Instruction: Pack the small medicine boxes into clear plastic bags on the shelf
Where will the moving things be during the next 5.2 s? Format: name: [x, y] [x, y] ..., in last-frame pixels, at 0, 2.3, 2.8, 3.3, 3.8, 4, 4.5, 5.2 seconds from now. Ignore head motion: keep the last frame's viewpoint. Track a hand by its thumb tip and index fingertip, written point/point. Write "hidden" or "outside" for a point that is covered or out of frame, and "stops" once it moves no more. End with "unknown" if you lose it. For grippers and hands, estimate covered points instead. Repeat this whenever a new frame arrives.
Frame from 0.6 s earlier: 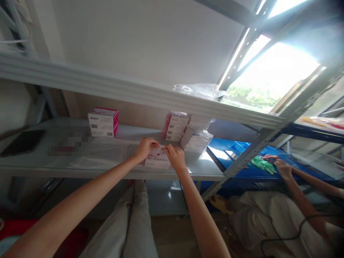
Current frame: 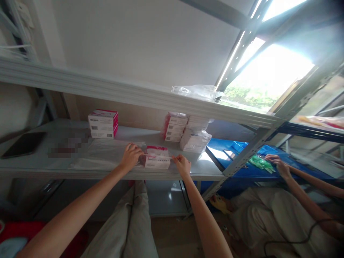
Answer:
right hand: [174, 156]/[176, 162] [186, 117]/[184, 113] [182, 128]/[185, 121] [144, 154]/[143, 146] [132, 161]/[129, 157] [132, 160]/[129, 157] stops

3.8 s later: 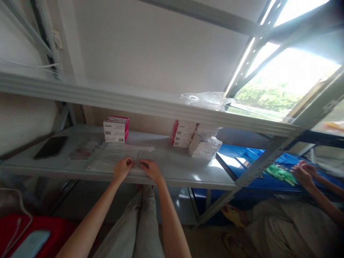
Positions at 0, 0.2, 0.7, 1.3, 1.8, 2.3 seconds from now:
clear plastic bag: [134, 159] [133, 159] [132, 159] [133, 160] [140, 154] [152, 161]
left hand: [134, 161]/[133, 163] [134, 160]/[131, 160] [131, 160]/[130, 161] [129, 157]/[127, 158] [134, 147]/[133, 150] [152, 148]/[150, 150]
right hand: [142, 165]/[139, 161] [142, 165]/[139, 161] [143, 164]/[140, 161] [144, 163]/[140, 161] [144, 167]/[137, 160] [160, 168]/[153, 157]

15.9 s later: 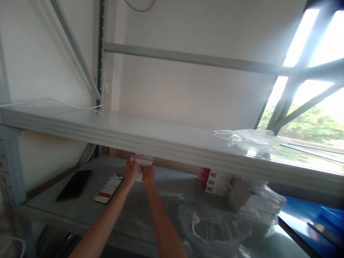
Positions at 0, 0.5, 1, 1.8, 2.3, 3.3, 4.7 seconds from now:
clear plastic bag: [212, 229] [212, 229] [212, 229] [212, 229] [212, 229] [212, 229] [195, 208]
small stack of pink and white medicine boxes: [141, 162] [183, 235] outside outside outside [224, 218] [216, 221]
left hand: [133, 159]/[133, 156] outside/[121, 221] outside [215, 238]/[215, 219] [206, 213]/[208, 204] [191, 205]/[191, 193] [192, 217]/[197, 206]

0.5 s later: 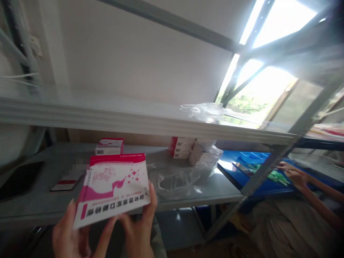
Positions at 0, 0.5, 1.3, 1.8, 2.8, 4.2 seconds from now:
clear plastic bag: [175, 182] [175, 182] [175, 182] [175, 182] [175, 182] [162, 170]
small stack of pink and white medicine boxes: [114, 188] [200, 221] [207, 194] [202, 184] [178, 170] [173, 174]
left hand: [113, 217]/[79, 198] [183, 241]/[180, 220] [174, 185]/[175, 174] [169, 171]/[171, 165] [159, 169]/[159, 160] [160, 177]/[164, 168]
right hand: [118, 209]/[149, 183] [193, 242]/[210, 224] [190, 186]/[195, 174] unknown

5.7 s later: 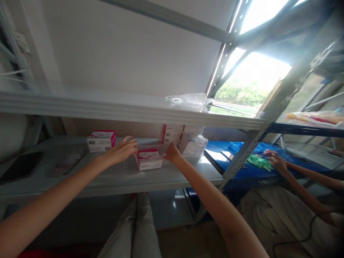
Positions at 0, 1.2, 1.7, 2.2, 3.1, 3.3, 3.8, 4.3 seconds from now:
clear plastic bag: [148, 158] [151, 166] [145, 167] [140, 169] [143, 167] [145, 165] stops
small stack of pink and white medicine boxes: [149, 159] [149, 159] [149, 159] [149, 159] [149, 159] [149, 159] [146, 170] [149, 169]
left hand: [135, 151]/[133, 156] [134, 181]/[140, 179] [133, 176]/[135, 178] [132, 178]/[136, 180] [140, 166]/[144, 160] [134, 159]/[137, 161] [132, 145]/[132, 143] [143, 143]/[143, 144]
right hand: [161, 154]/[160, 152] [144, 170]/[142, 172] [143, 173]/[135, 158] [147, 176]/[138, 162] [153, 164]/[152, 155] [167, 155]/[166, 155] [171, 143]/[167, 144] [155, 145]/[157, 152]

